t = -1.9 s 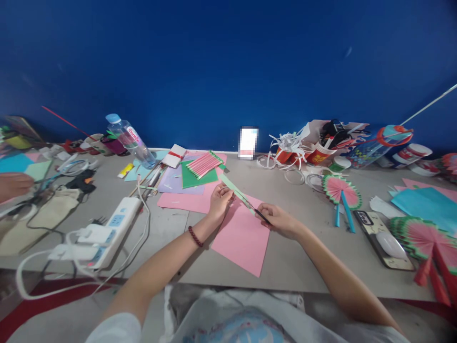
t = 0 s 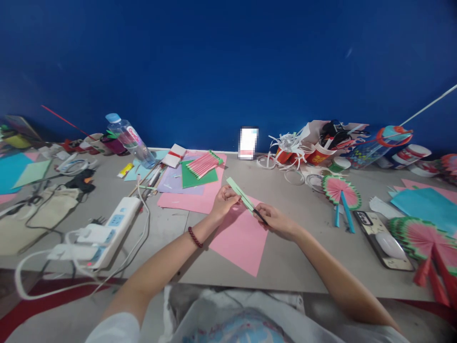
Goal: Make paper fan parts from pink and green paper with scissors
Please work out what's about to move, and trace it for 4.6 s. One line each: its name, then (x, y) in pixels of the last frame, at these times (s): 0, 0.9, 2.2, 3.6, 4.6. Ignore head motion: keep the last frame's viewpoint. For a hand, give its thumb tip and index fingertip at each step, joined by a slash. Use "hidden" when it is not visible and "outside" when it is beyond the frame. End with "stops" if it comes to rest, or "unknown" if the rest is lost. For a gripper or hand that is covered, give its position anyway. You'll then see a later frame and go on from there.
left hand: (241, 196)/(234, 189) (242, 196)/(233, 192) (238, 192)/(235, 198) (235, 189)/(231, 197) (238, 193)/(235, 201)

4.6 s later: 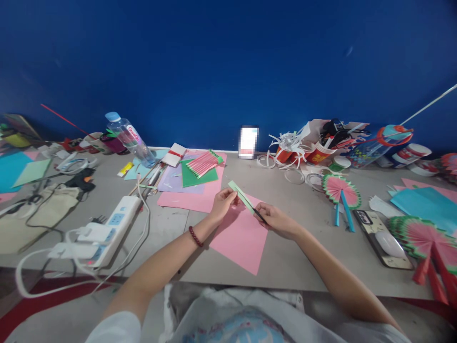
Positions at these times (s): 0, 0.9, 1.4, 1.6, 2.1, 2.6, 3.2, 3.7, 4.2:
black-handled scissors: (256, 212) (256, 212) (256, 211) (256, 211) (255, 210) (255, 211) (263, 199) stops
left hand: (239, 192)/(235, 200) (238, 192)/(235, 199) (239, 192)/(236, 200) (239, 192)/(236, 200) (241, 194)/(238, 202) (239, 193)/(236, 200) (237, 192)/(235, 195) (241, 193)/(237, 195) (246, 208)/(250, 203)
right hand: (253, 214)/(258, 218) (253, 215)/(257, 217) (254, 215)/(257, 218) (253, 214)/(257, 218) (252, 213)/(257, 217) (253, 212)/(256, 216) (259, 201)/(263, 205) stops

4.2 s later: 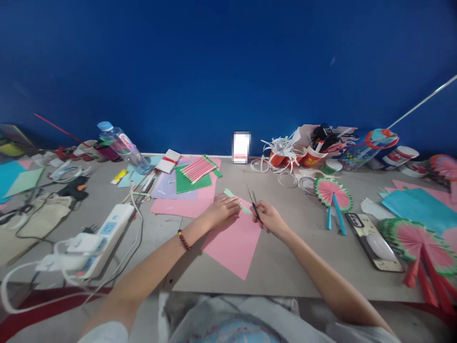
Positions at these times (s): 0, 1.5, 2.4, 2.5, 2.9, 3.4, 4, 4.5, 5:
black-handled scissors: (254, 206) (254, 206) (254, 205) (254, 206) (253, 203) (255, 195) (260, 182) (247, 186) (243, 197)
light green paper strip: (238, 201) (244, 165) (235, 165) stops
dark green paper strip: (216, 171) (216, 171) (216, 171) (217, 171) (223, 165) (230, 195) (250, 185) (238, 192) (231, 192)
pink paper sheet: (233, 239) (233, 239) (233, 239) (233, 239) (233, 239) (233, 239) (233, 229) (235, 234) (235, 234)
left hand: (239, 214)/(243, 209) (236, 170)/(238, 173) (217, 176)/(217, 174) (217, 175)/(218, 177) (218, 164)/(220, 166) (225, 188)/(225, 189) (233, 223)/(240, 214) (242, 196)/(239, 202) (233, 190)/(226, 192)
right hand: (250, 208)/(255, 212) (251, 208)/(254, 212) (250, 207)/(254, 212) (250, 207)/(254, 212) (249, 208)/(253, 209) (244, 207)/(251, 197) (250, 190)/(260, 186) (240, 199)/(249, 191) (236, 204)/(245, 197)

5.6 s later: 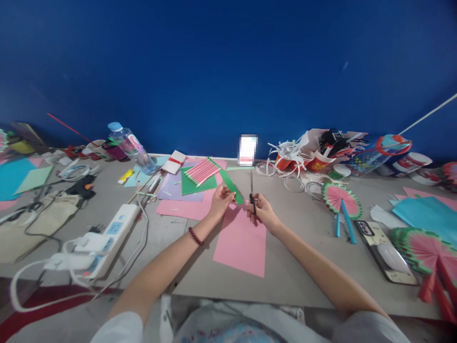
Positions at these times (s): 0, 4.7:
black-handled scissors: (253, 197) (246, 205)
dark green paper strip: (231, 186) (226, 176)
left hand: (238, 192)/(229, 192) (232, 182)/(224, 179)
right hand: (245, 205)/(251, 200) (242, 207)/(246, 209)

